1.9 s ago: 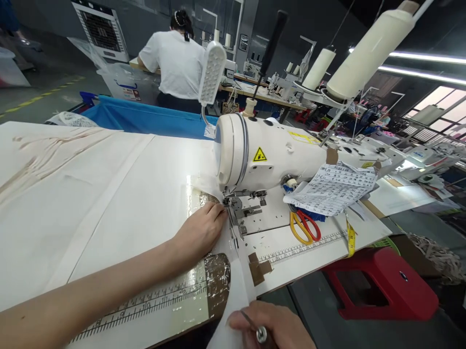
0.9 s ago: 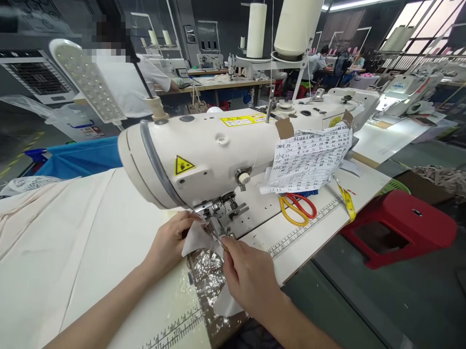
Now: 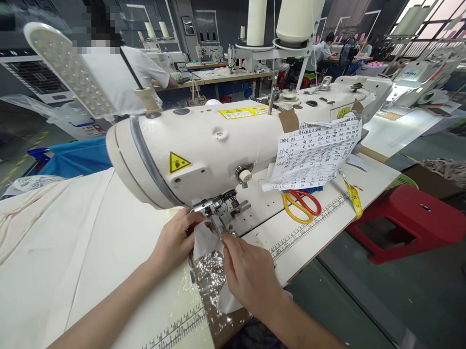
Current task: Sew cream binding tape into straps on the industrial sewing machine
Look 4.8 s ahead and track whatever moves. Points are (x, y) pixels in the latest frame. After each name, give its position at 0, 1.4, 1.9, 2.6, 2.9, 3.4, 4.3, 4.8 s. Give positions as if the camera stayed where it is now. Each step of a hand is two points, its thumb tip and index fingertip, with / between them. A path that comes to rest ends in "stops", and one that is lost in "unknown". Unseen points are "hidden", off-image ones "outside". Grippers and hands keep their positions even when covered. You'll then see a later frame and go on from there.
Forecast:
wooden-handled awl: (221, 239) hidden hidden (261, 295) (251, 281) (236, 268) (213, 283) (230, 259)
sheer white fabric piece: (214, 252) (243, 279) (240, 285) (235, 303) (227, 301) (217, 292) (207, 296) (210, 270)
left hand: (203, 222)/(203, 223) (203, 251)/(216, 229) (198, 243)/(213, 224) (200, 236)/(213, 226) (196, 235)/(209, 221) (196, 236)/(209, 223) (203, 237)/(210, 223) (202, 219)/(206, 223)

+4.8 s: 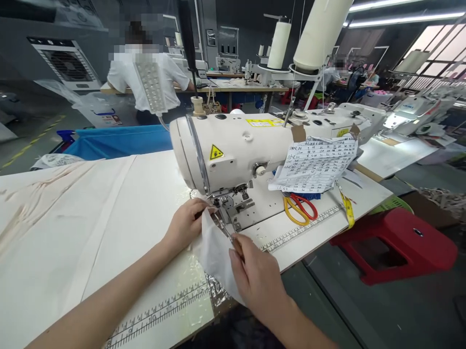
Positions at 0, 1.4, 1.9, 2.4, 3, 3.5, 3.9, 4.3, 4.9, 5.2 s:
wooden-handled awl: (235, 243) (226, 228) (227, 226) (248, 276) (259, 286) (253, 271) (247, 264) (242, 258) (236, 251) (239, 255)
sheer white fabric piece: (216, 252) (214, 242) (213, 242) (224, 272) (231, 280) (232, 276) (231, 266) (228, 259) (217, 250) (221, 248)
left hand: (213, 209)/(214, 214) (212, 210)/(213, 210) (211, 210)/(212, 212) (212, 223)/(222, 218) (214, 233)/(222, 218) (218, 236)/(221, 217) (220, 244)/(226, 224) (220, 241)/(225, 224) (203, 224)/(216, 212) (222, 239)/(226, 224)
right hand: (235, 252)/(230, 238) (232, 235)/(226, 221) (231, 235)/(226, 221) (252, 279)/(243, 273) (263, 294)/(252, 284) (263, 280)/(247, 270) (257, 272)/(241, 263) (251, 266)/(237, 259) (242, 257)/(230, 248) (245, 264)/(234, 262)

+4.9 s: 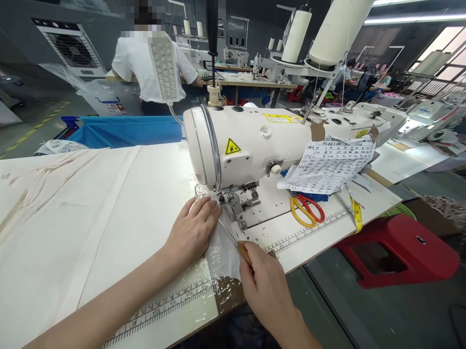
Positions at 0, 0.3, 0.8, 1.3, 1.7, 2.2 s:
wooden-handled awl: (242, 249) (244, 254) (270, 249) (271, 248) (272, 248) (267, 244)
sheer white fabric piece: (222, 247) (226, 245) (217, 218) (213, 212) (211, 207) (207, 200)
left hand: (208, 220)/(221, 208) (228, 236)/(231, 220) (228, 237)/(231, 222) (227, 237)/(231, 222) (227, 239)/(232, 222) (226, 235)/(229, 216)
right hand: (248, 256)/(236, 246) (251, 263)/(239, 260) (266, 250)/(257, 249) (266, 249)/(260, 256) (266, 248)/(261, 256) (268, 248)/(264, 230)

